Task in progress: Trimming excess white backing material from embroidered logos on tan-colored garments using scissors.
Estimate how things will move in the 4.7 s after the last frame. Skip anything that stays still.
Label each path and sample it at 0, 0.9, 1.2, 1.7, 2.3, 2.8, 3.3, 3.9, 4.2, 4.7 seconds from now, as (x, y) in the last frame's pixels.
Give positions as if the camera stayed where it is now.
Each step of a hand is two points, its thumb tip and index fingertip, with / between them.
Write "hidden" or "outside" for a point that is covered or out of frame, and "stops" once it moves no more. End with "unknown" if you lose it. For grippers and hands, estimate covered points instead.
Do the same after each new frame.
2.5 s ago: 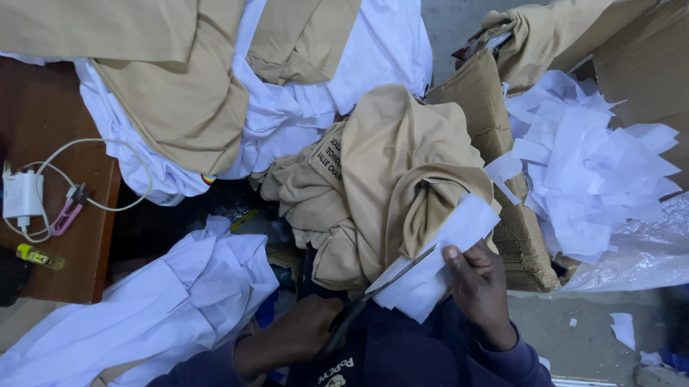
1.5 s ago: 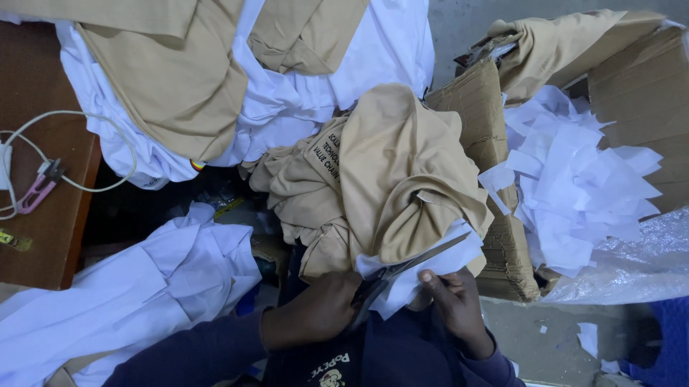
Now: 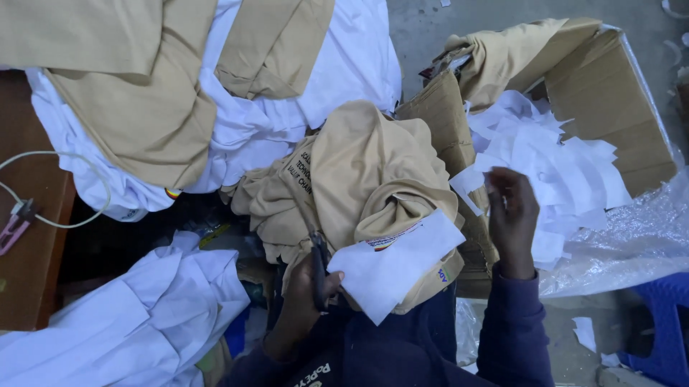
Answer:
black-handled scissors: (317, 240) (370, 259) (329, 217) (297, 196) (347, 277) (342, 276) (357, 257) (331, 258) (322, 273) (327, 286)
tan embroidered shirt: (382, 199) (408, 201) (404, 180) (390, 200) (374, 205) (370, 201) (366, 202) (368, 198) stops
white backing sheet: (393, 263) (473, 131) (410, 106) (345, 208) (379, 165) (370, 166) (368, 175) (381, 198) (409, 203) (401, 209)
left hand: (343, 275)/(332, 268) (371, 312)/(373, 307) (373, 272)/(372, 254) (340, 230)/(330, 209) (339, 321)/(343, 312) (338, 322)/(342, 307) (360, 299)/(354, 292) (300, 292)/(297, 279) (287, 309)/(290, 295) (317, 322)/(308, 319)
right hand: (492, 190)/(501, 176) (486, 144)/(482, 128) (461, 147)/(469, 141) (358, 267)/(363, 268) (397, 201)/(388, 216) (383, 205)/(380, 238) (374, 226)/(368, 250) (409, 248)/(391, 208) (394, 230)/(403, 257) (390, 235)/(375, 236)

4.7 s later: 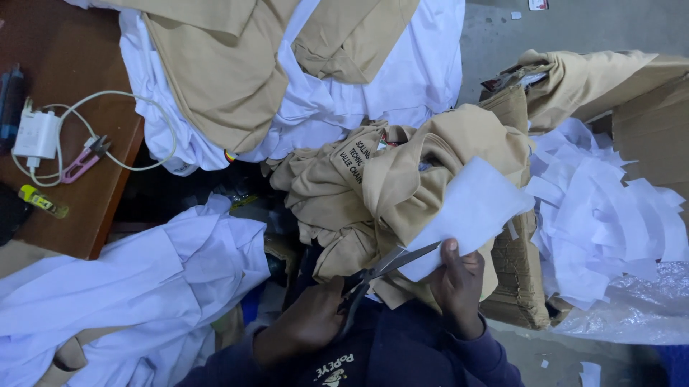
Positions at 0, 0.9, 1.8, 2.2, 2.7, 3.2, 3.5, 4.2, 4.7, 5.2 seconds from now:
black-handled scissors: (369, 275) (402, 250) (380, 250) (371, 270) (380, 272) (396, 263) (390, 223) (413, 214) (394, 170) (410, 201)
tan embroidered shirt: (431, 193) (437, 184) (443, 184) (447, 187) (444, 189) (447, 190) (452, 199) (469, 203) (448, 204) (467, 202)
white backing sheet: (468, 215) (466, 239) (424, 291) (424, 287) (411, 289) (426, 286) (485, 260) hidden hidden hidden
left hand: (354, 308)/(344, 303) (388, 277)/(388, 274) (335, 264)/(339, 254) (349, 293)/(338, 286) (337, 294)/(338, 291) (358, 286)/(356, 280) (375, 272)/(379, 261) (419, 262)/(417, 253) (406, 211)/(401, 198) (432, 252)/(420, 232)
right hand: (453, 239)/(432, 236) (436, 256)/(438, 268) (456, 255)/(445, 261) (451, 265)/(440, 254) (436, 276)/(434, 280) (438, 275)/(431, 276) (519, 243)/(518, 233) (477, 226)/(491, 233) (499, 208)/(515, 200) (417, 278)/(422, 262)

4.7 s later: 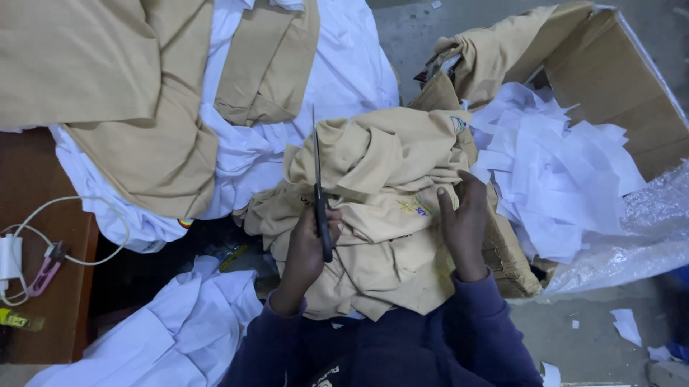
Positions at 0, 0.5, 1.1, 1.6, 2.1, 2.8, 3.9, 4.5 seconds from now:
black-handled scissors: (319, 191) (334, 217) (357, 238) (274, 237) (320, 214) (356, 231) (348, 312) (361, 299)
left hand: (342, 224)/(336, 214) (367, 258)/(353, 241) (368, 287)/(371, 261) (338, 265)/(329, 252) (359, 250)/(358, 235) (380, 276)/(371, 268) (323, 354)/(328, 339) (342, 335)/(337, 327)
right hand: (431, 192)/(446, 180) (360, 287)/(362, 270) (391, 268)/(374, 251) (437, 249)/(427, 242) (440, 230)/(424, 212) (410, 253)/(403, 277) (439, 245)/(431, 260) (424, 266)/(430, 286)

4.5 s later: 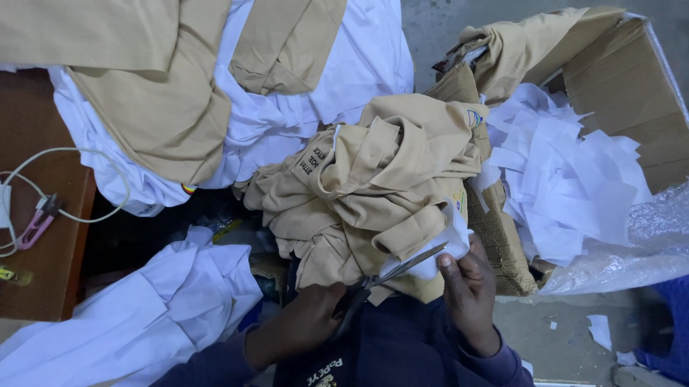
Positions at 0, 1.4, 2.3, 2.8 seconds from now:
black-handled scissors: (370, 283) (387, 279) (367, 300) (372, 295)
left hand: (348, 316)/(344, 308) (364, 312)/(364, 293) (338, 326)/(338, 311) (343, 332)/(347, 312)
right hand: (446, 256)/(448, 277) (426, 271)/(414, 265) (467, 276)/(467, 263) (440, 278)/(439, 287)

